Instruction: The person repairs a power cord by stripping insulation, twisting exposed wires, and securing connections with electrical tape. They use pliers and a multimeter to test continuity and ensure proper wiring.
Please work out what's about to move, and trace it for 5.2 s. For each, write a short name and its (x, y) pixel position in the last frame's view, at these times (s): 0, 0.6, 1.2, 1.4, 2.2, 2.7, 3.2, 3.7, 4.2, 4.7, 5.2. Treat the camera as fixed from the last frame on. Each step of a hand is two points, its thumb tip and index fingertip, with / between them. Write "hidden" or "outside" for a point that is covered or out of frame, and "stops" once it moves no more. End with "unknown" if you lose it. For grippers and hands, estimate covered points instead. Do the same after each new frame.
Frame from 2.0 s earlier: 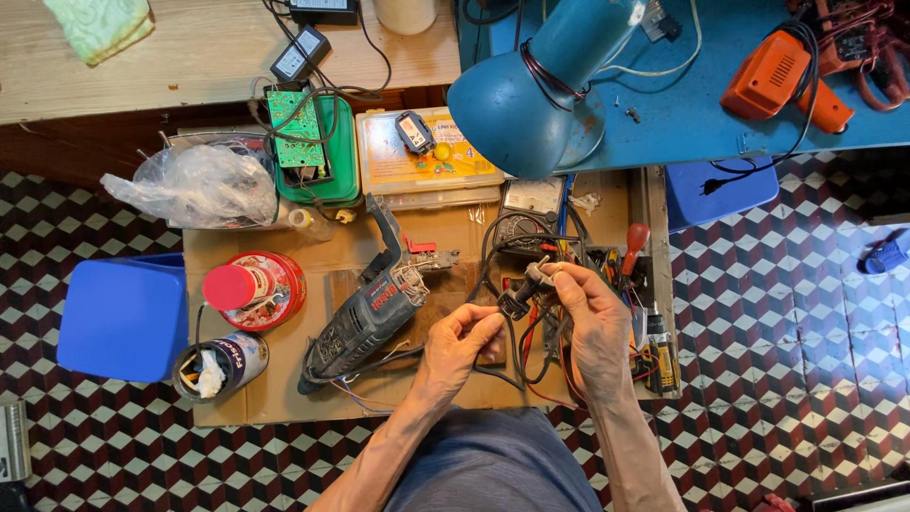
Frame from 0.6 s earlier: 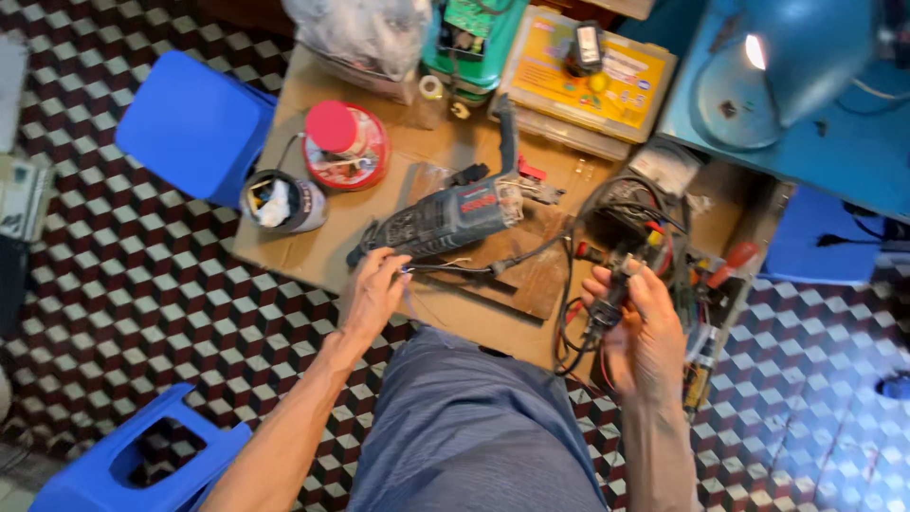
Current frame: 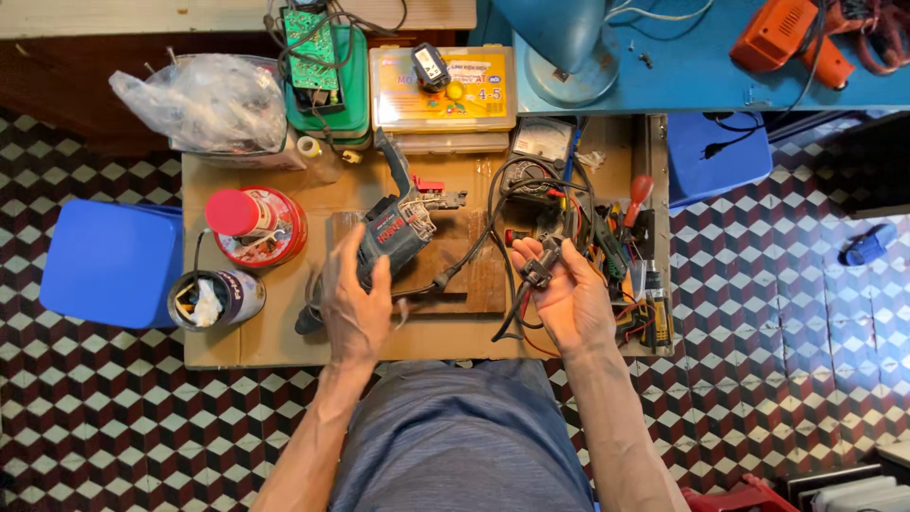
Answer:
black power cord with plug: (537, 270) (471, 263) (482, 251) (422, 226) (459, 223) (432, 220) (450, 232) (466, 234) (478, 234) (483, 233) (501, 235)
dark metal pliers: hidden hidden (579, 262) (579, 262) (579, 262) (579, 262) (551, 260) (536, 270) (554, 246) stops
left hand: (388, 260)/(367, 236) (458, 275)/(473, 275) (470, 270)/(485, 266) (413, 258)/(430, 243) (467, 255)/(462, 234) (440, 242)/(436, 222) (451, 254)/(452, 237) (466, 259)/(469, 242) (477, 257)/(481, 243) (485, 257)/(486, 241) (503, 262)/(504, 247)
right hand: (571, 241)/(547, 242) (516, 284)/(515, 270) (652, 283)/(644, 283) (645, 245)/(639, 244) (613, 274)/(612, 271) (577, 294)/(579, 296) (528, 300)/(543, 281) (510, 302)/(528, 279) (586, 276)/(594, 283) (604, 279)/(610, 288) (580, 236)/(594, 228)

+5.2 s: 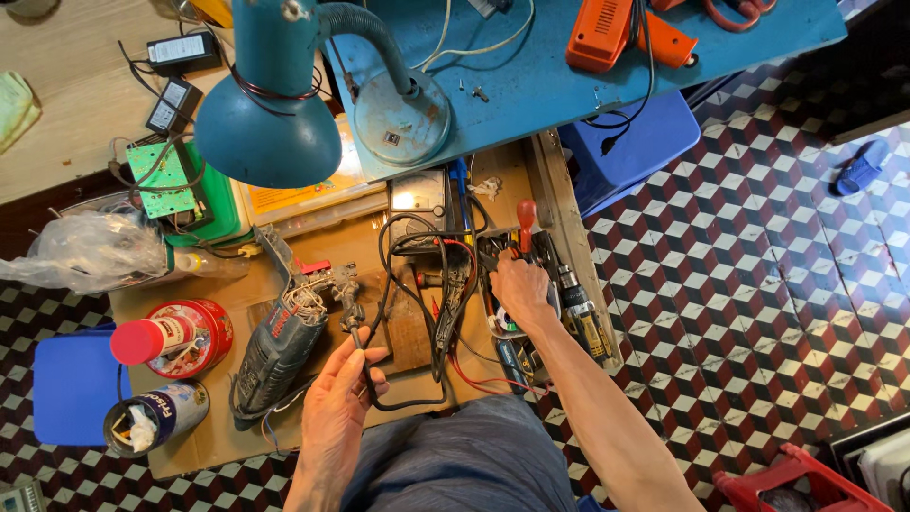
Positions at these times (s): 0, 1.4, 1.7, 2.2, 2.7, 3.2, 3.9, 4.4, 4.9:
black power cord with plug: (353, 324) (355, 267) (343, 274) (336, 300) (324, 305) (324, 308) (327, 308) (328, 308) (335, 305)
short white wire: hidden hidden (509, 183) (368, 284) (376, 295) (373, 302) (350, 317) (353, 321) (387, 298)
left hand: (353, 356)/(364, 333) (369, 293)/(374, 279) (354, 301)/(359, 288) (334, 323)/(340, 312) (331, 328)/(339, 317) (335, 330)/(339, 320) (338, 333)/(343, 321) (338, 334)/(344, 323) (352, 334)/(358, 317)
right hand: (492, 274)/(508, 260) (520, 159)/(518, 164) (503, 171)/(504, 183) (320, 305)/(325, 300) (328, 317)/(336, 312) (328, 320)/(334, 318) (318, 329)/(320, 327) (323, 328)/(322, 325) (345, 326)/(345, 315)

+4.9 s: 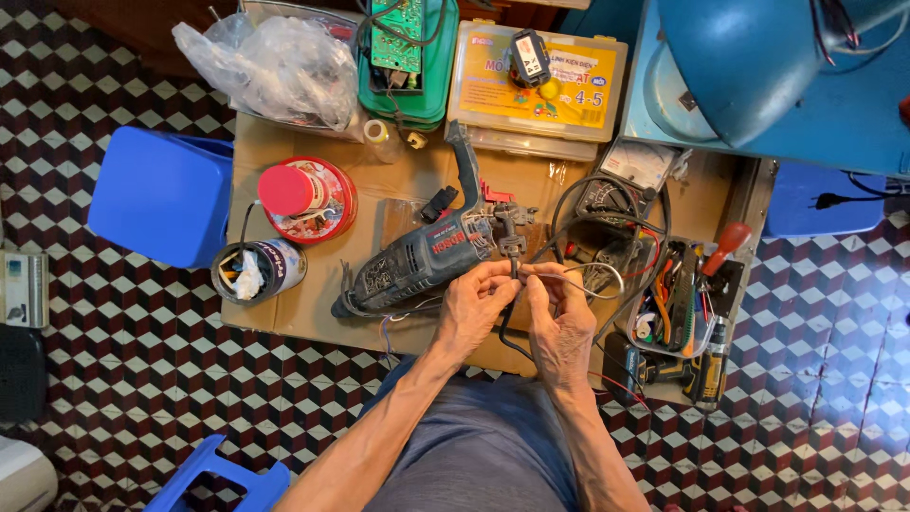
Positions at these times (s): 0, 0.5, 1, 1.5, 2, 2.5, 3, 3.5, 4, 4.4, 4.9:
black power cord with plug: (512, 250) (534, 265) (567, 283) (539, 269) (561, 279) (563, 283) (559, 286) (562, 287) (570, 287) (581, 287) (587, 312)
short white wire: (600, 274) (570, 276) (565, 321) (573, 302) hidden hidden hidden hidden hidden (524, 283) (524, 283)
left hand: (515, 286)/(515, 268) (530, 297)/(531, 282) (538, 298)/(542, 283) (524, 291)/(529, 281) (539, 307)/(542, 291) (542, 305)/(543, 297) (542, 305)/(537, 302) (543, 305)/(537, 302) (554, 308)/(546, 304) (426, 356)/(427, 358) (379, 354)/(379, 322)
right hand: (533, 282)/(535, 270) (594, 288)/(572, 280) (572, 336)/(555, 325) (578, 324)/(565, 314) (600, 267)/(572, 268) (593, 269)/(577, 263) (589, 274)/(575, 255) (590, 279)/(573, 259) (589, 285)/(578, 263) (586, 278)/(575, 269) (590, 299)/(580, 293)

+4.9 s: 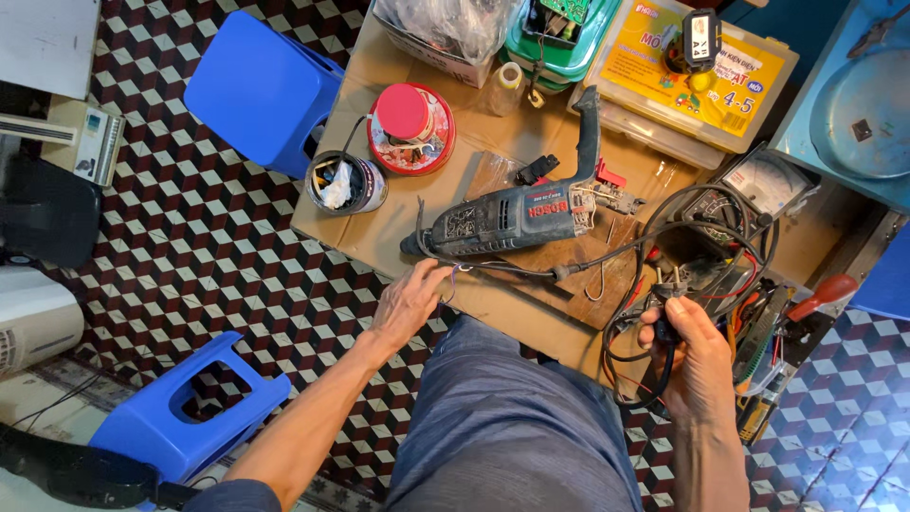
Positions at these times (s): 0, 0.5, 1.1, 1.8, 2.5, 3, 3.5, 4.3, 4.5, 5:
black power cord with plug: (665, 316) (663, 326) (652, 320) (583, 263) (555, 278) (567, 282) (581, 287) (588, 248) (578, 244) (578, 268)
left hand: (434, 297)/(447, 266) (444, 320)/(459, 308) (558, 263)/(549, 268) (568, 215)/(578, 214) (561, 233)/(572, 227) (568, 218)/(576, 215) (605, 247)/(598, 240) (605, 223)/(596, 224) (592, 221)/(587, 226) (598, 240)/(598, 248)
right hand: (675, 304)/(662, 296) (671, 310)/(658, 303) (670, 306)/(661, 292) (632, 286)/(622, 265) (799, 260)/(810, 251) (760, 343)/(758, 308) (568, 314)/(581, 302) (642, 406)/(685, 397) (652, 410)/(685, 401) (575, 334)/(593, 330)

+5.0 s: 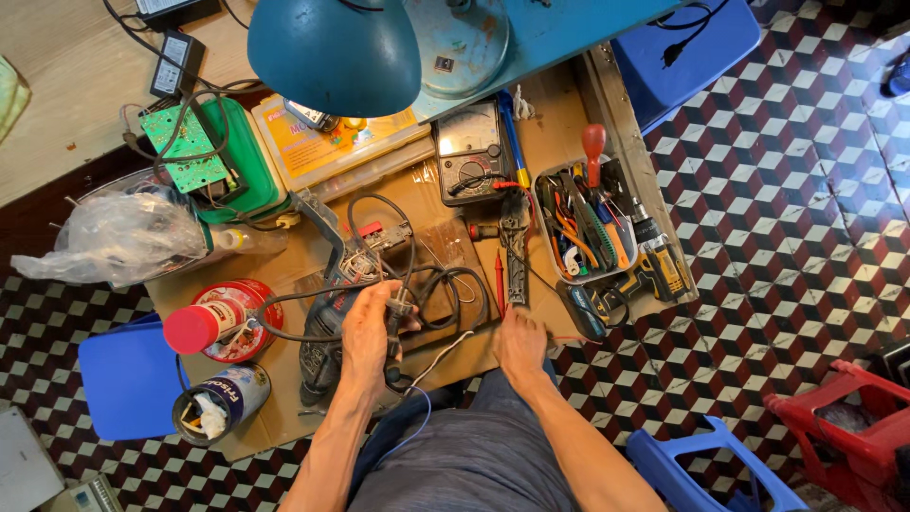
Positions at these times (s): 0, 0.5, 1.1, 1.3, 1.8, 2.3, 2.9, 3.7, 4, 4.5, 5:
black power cord with plug: (394, 316) (460, 340) (480, 336) (495, 345) (480, 324) (478, 323) (446, 324) (520, 347) (481, 324) (443, 301) (445, 322)
red multimeter probe: (499, 282) (516, 287) (479, 281) (493, 283) (462, 274) (464, 267) (421, 273) (548, 280) (487, 253) (425, 247) (419, 267)
black multimeter probe: hidden hidden hidden hidden (506, 307) (553, 274) (546, 308) (538, 349) (619, 331) (761, 389) (791, 268)
left hand: (383, 289)/(401, 286) (455, 305)/(476, 323) (477, 305)/(481, 298) (489, 312)/(488, 299) (473, 295)/(487, 292) (472, 290)/(479, 275) (437, 298)/(442, 284) (521, 315)/(521, 313) (475, 289)/(478, 288) (425, 278)/(437, 277) (424, 300)/(441, 292)
right hand: (504, 330)/(515, 313) (512, 343)/(513, 338) (530, 312)/(526, 305) (511, 253)/(521, 239) (514, 334)/(512, 341) (585, 203)/(568, 209) (569, 258)/(559, 261) (533, 347)/(533, 348) (614, 335)/(611, 334) (706, 338)/(686, 333) (719, 232)/(711, 206)

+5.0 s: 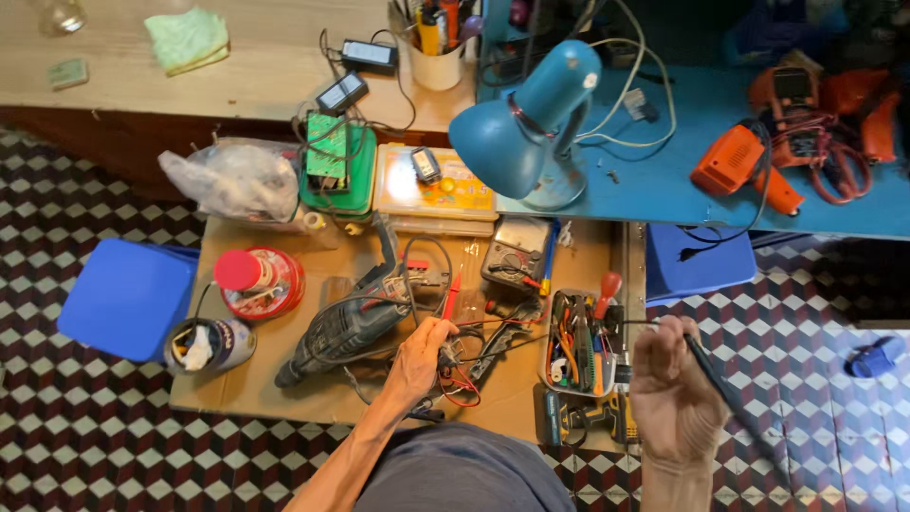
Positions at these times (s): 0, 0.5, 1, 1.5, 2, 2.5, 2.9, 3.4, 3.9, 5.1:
black power cord with plug: (445, 356) (444, 365) (455, 369) (447, 365) (459, 374) (444, 364) (444, 357) (446, 349) (447, 348) (449, 336)
red multimeter probe: (451, 299) (450, 303) (463, 306) (489, 301) (490, 320) (520, 371) (507, 377) (492, 362) (477, 353) (459, 344)
black multimeter probe: (728, 398) (588, 314) (497, 289) (523, 301) (511, 319) (545, 298) (505, 309) (496, 307) (482, 314) (491, 380)
left hand: (438, 329)/(452, 330) (440, 331)/(451, 330) (455, 335)/(465, 336) (444, 331)/(458, 317) (458, 343)/(471, 336) (448, 331)/(463, 313) (443, 326)/(461, 320) (447, 318)/(461, 313) (445, 313)/(459, 307) (445, 299)/(442, 300)
right hand: (686, 355)/(685, 336) (566, 353)/(559, 325) (482, 292)/(467, 294) (497, 304)/(485, 299) (479, 324)/(476, 328) (515, 295)/(509, 311) (476, 317)/(470, 307) (478, 316)/(468, 310) (473, 327)/(467, 324) (484, 344)/(476, 325)

